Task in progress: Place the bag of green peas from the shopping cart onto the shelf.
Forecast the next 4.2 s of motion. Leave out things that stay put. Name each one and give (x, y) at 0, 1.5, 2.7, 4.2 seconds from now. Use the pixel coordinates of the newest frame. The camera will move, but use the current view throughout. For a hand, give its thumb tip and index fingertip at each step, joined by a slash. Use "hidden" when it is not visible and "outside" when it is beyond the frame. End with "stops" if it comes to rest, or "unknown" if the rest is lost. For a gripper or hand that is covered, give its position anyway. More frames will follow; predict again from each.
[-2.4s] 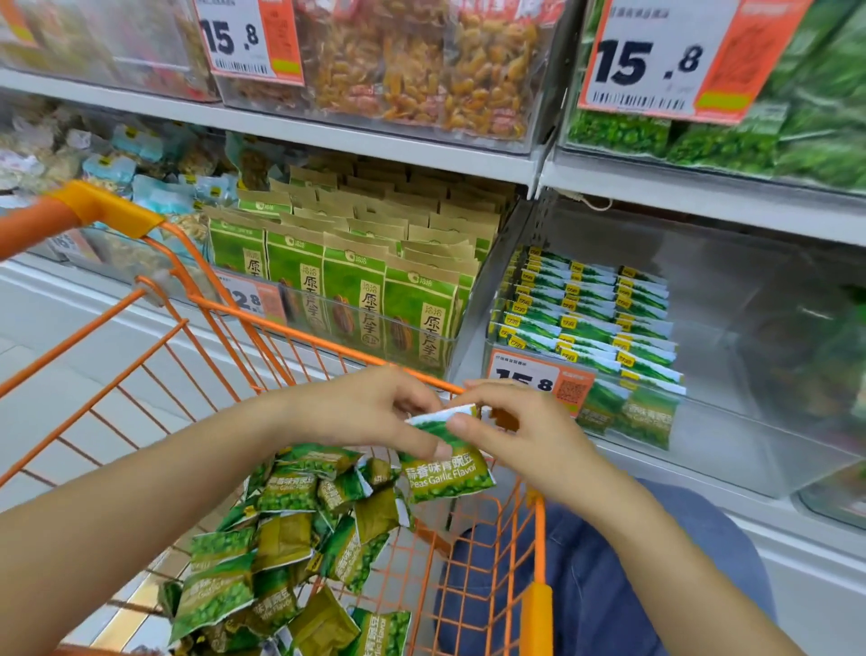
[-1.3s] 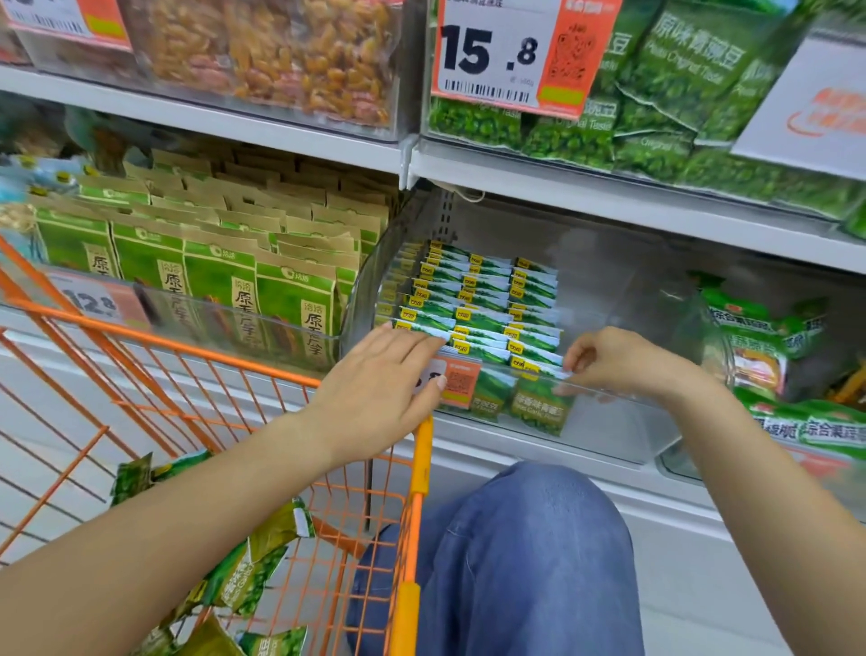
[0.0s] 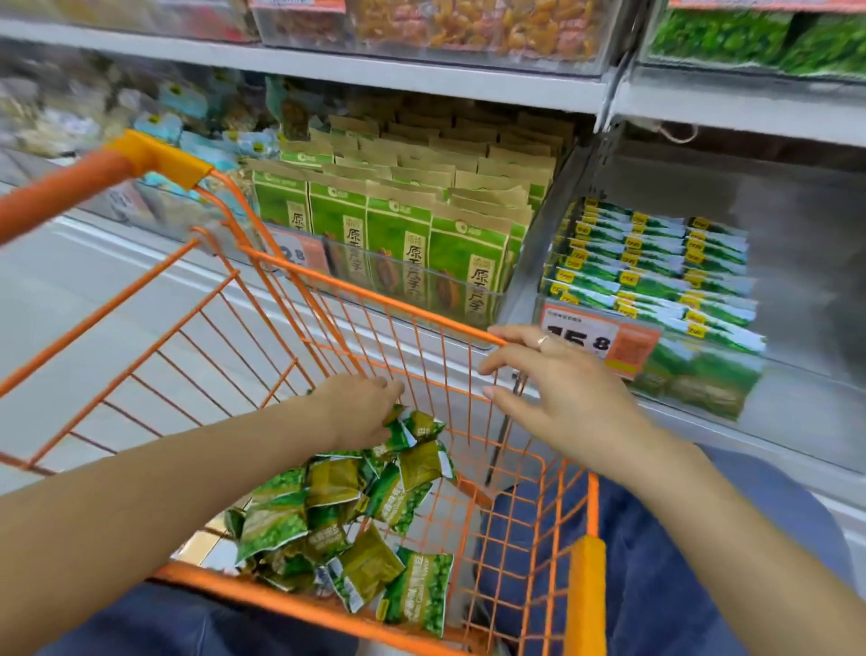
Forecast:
small green garlic pea bag: (395, 430) (582, 347) (778, 260) (780, 256)
left hand: (395, 428)/(401, 379) (567, 322)/(579, 367) (667, 308)/(631, 283) (550, 372)/(543, 372)
right hand: (487, 383)/(476, 369) (606, 326)/(592, 309) (763, 269)/(769, 282) (627, 264)/(615, 271)

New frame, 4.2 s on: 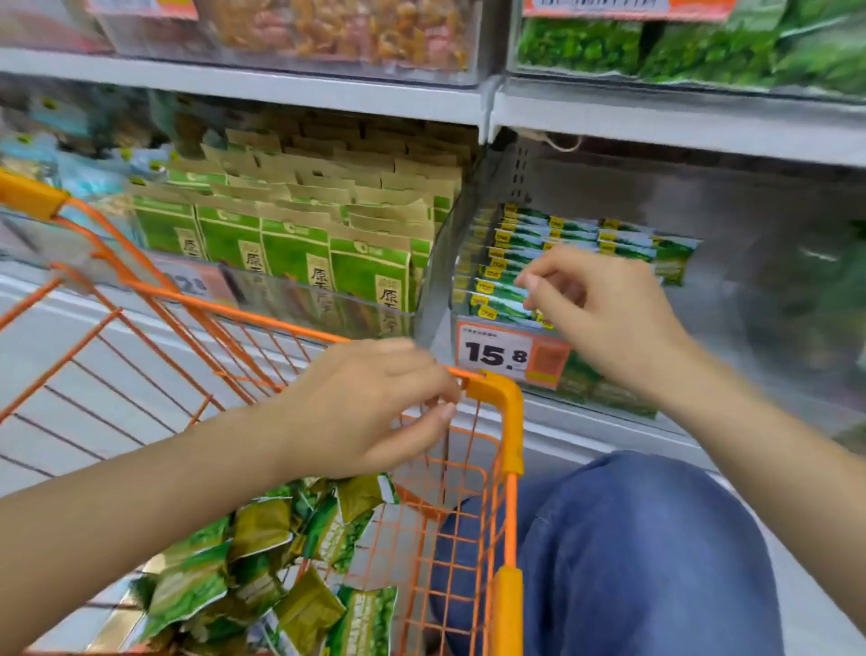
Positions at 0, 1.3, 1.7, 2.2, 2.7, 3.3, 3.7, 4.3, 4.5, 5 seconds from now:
small green garlic pea bag: hidden (374, 356) (499, 338) (704, 266) (674, 264) stops
small green garlic pea bag: hidden hidden hidden hidden hidden hidden hidden (179, 566) (274, 417) (429, 355)
left hand: (452, 401)/(450, 397) (427, 392)/(412, 354) (489, 327)/(490, 369) (569, 339)/(538, 317) (564, 335)/(540, 322) (542, 325)/(548, 301) (294, 497)/(294, 488) (243, 552)/(211, 553) (316, 413)/(321, 417) (430, 323)/(394, 275)
right hand: (525, 277)/(515, 285) (386, 334)/(378, 359) (498, 319)/(507, 340) (705, 273)/(719, 262) (697, 266)/(702, 262) (671, 210)/(669, 194) (359, 420)/(335, 403) (353, 445)/(348, 415) (388, 341)/(390, 411) (470, 325)/(464, 354)

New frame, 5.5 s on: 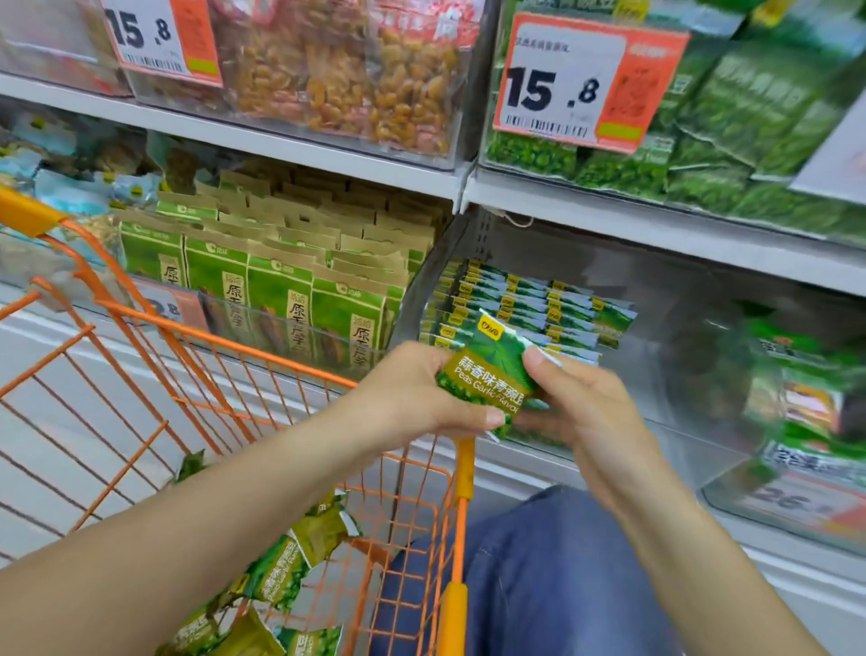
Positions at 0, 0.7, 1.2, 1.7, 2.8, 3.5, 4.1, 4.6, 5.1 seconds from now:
small green garlic pea bag: (490, 369) (620, 326) (610, 326) hidden (566, 329) hidden hidden hidden hidden
small green garlic pea bag: hidden hidden hidden hidden (260, 450) (574, 321) (615, 338) (611, 334) (603, 339)
left hand: (499, 420)/(504, 398) (507, 377)/(490, 347) (505, 380)/(489, 357) (413, 373)/(429, 372) (263, 459)/(267, 454) (476, 368)/(458, 340) (460, 375)/(453, 359) (457, 372)/(454, 360) (350, 408)/(348, 411)
right hand: (525, 352)/(488, 373) (634, 309)/(630, 314) (599, 335)/(611, 344) (527, 289)/(520, 292) (278, 438)/(296, 405) (579, 330)/(580, 327) (609, 337)/(628, 341) (604, 346)/(625, 344) (485, 325)/(480, 331)

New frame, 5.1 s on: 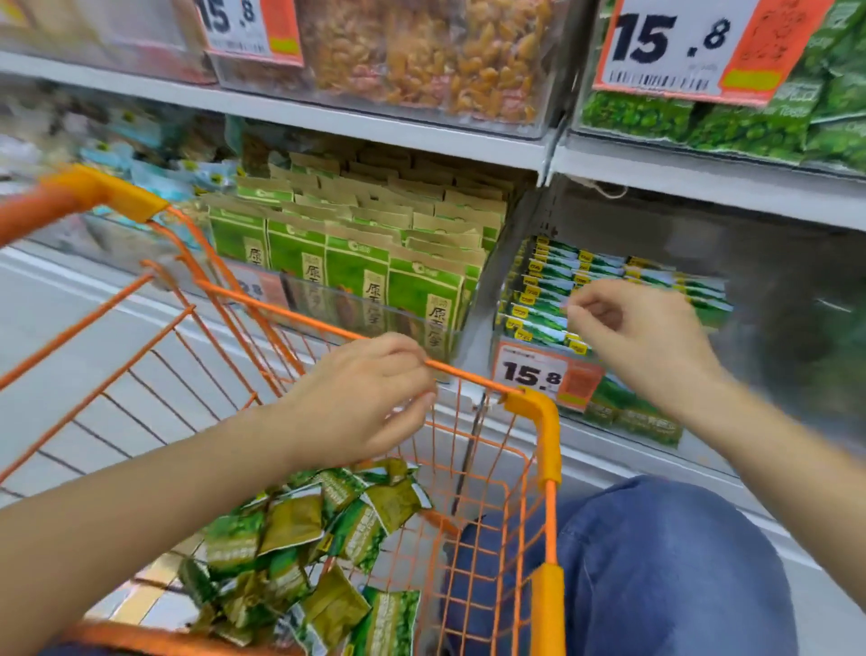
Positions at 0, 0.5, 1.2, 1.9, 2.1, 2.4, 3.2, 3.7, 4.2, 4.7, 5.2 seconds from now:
small green garlic pea bag: hidden hidden (495, 383) (709, 327) (701, 331) stops
small green garlic pea bag: hidden hidden hidden hidden hidden hidden hidden hidden (421, 356) (429, 396) (461, 521)
left hand: (430, 388)/(425, 391) (295, 548)/(287, 506) (491, 306)/(474, 338) (555, 368)/(538, 348) (553, 369)/(539, 347) (564, 380)/(553, 334) (264, 495)/(210, 502) (252, 482)/(231, 499) (395, 385)/(413, 358) (408, 479)/(425, 478) (355, 442)/(366, 448)
right hand: (566, 306)/(561, 312) (384, 459)/(385, 456) (470, 363)/(479, 378) (704, 314)/(718, 317) (702, 341)/(720, 330) (698, 330)/(743, 310) (414, 465)/(411, 431) (405, 459)/(402, 427) (448, 337)/(397, 373) (451, 374)/(428, 377) (429, 385)/(422, 385)

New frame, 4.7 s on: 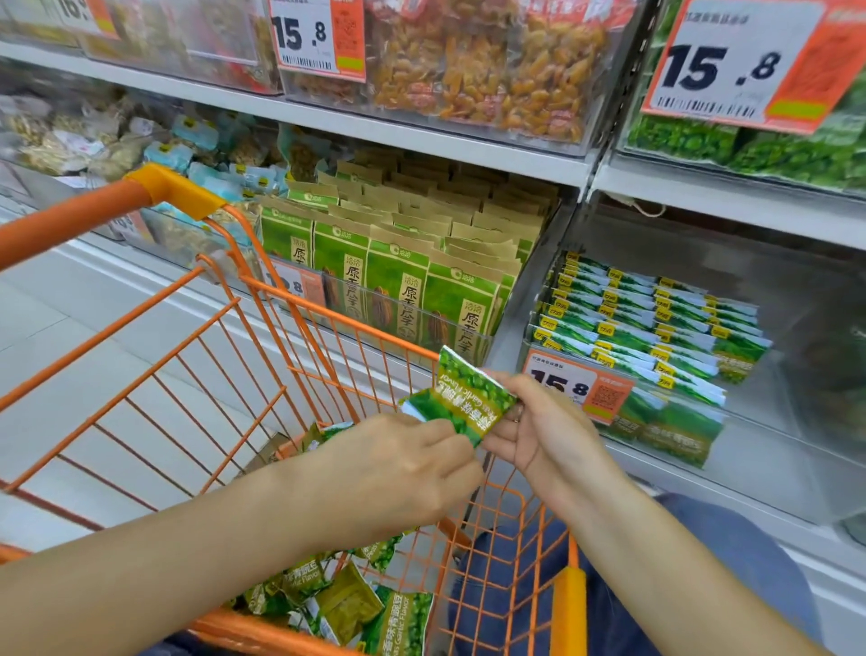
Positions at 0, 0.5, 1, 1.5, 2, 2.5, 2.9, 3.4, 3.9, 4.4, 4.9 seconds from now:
small green garlic pea bag: (463, 396) (488, 519) (489, 518) (472, 518) (446, 336) (552, 325) (777, 328) (736, 368) (739, 376) stops
left hand: (440, 473)/(457, 474) (385, 438)/(394, 445) (490, 510)/(468, 494) (479, 515)/(462, 508) (452, 331)/(469, 331) (563, 329)/(554, 315) (606, 362)/(582, 326) (596, 365)/(576, 348) (427, 458)/(416, 459) (322, 537)/(315, 535) (409, 356)/(396, 358)
right hand: (486, 375)/(464, 377) (464, 385)/(456, 385) (465, 401)/(457, 400) (474, 385)/(463, 389) (477, 349)/(479, 386) (572, 334)/(550, 319) (795, 330)/(808, 327) (734, 362)/(777, 350) (497, 395)/(486, 391) (429, 457)/(426, 427) (500, 346)/(466, 370)

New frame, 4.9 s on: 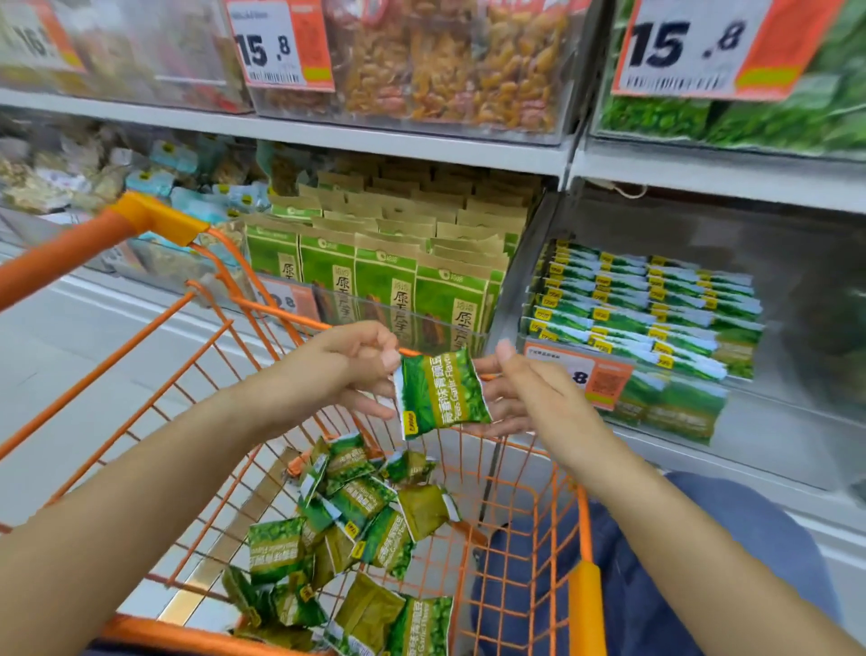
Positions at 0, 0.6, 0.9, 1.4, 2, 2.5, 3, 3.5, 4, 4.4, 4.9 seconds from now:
small green garlic pea bag: (441, 392) (517, 369) (632, 359) (758, 347) (730, 348) (739, 344) (740, 348) (740, 348) (740, 348) hidden hidden
small green garlic pea bag: hidden hidden hidden hidden hidden hidden hidden (349, 508) (525, 312) (654, 342) (754, 341)
left hand: (404, 360)/(391, 364) (490, 306)/(485, 321) (631, 302)/(616, 301) (607, 372)/(580, 341) (599, 373)/(575, 349) (591, 372)/(583, 328) (279, 505)/(298, 494) (323, 476)/(332, 491) (509, 349)/(500, 347) (655, 390)/(638, 391) (616, 382)/(601, 357)
right hand: (493, 343)/(462, 369) (541, 372)/(559, 357) (588, 376)/(594, 355) (770, 352)/(779, 323) (721, 358)/(752, 320) (753, 331)/(751, 293) (419, 463)/(407, 445) (416, 448)/(417, 435) (564, 328)/(540, 325) (688, 332)/(684, 333) (803, 320)/(787, 305)

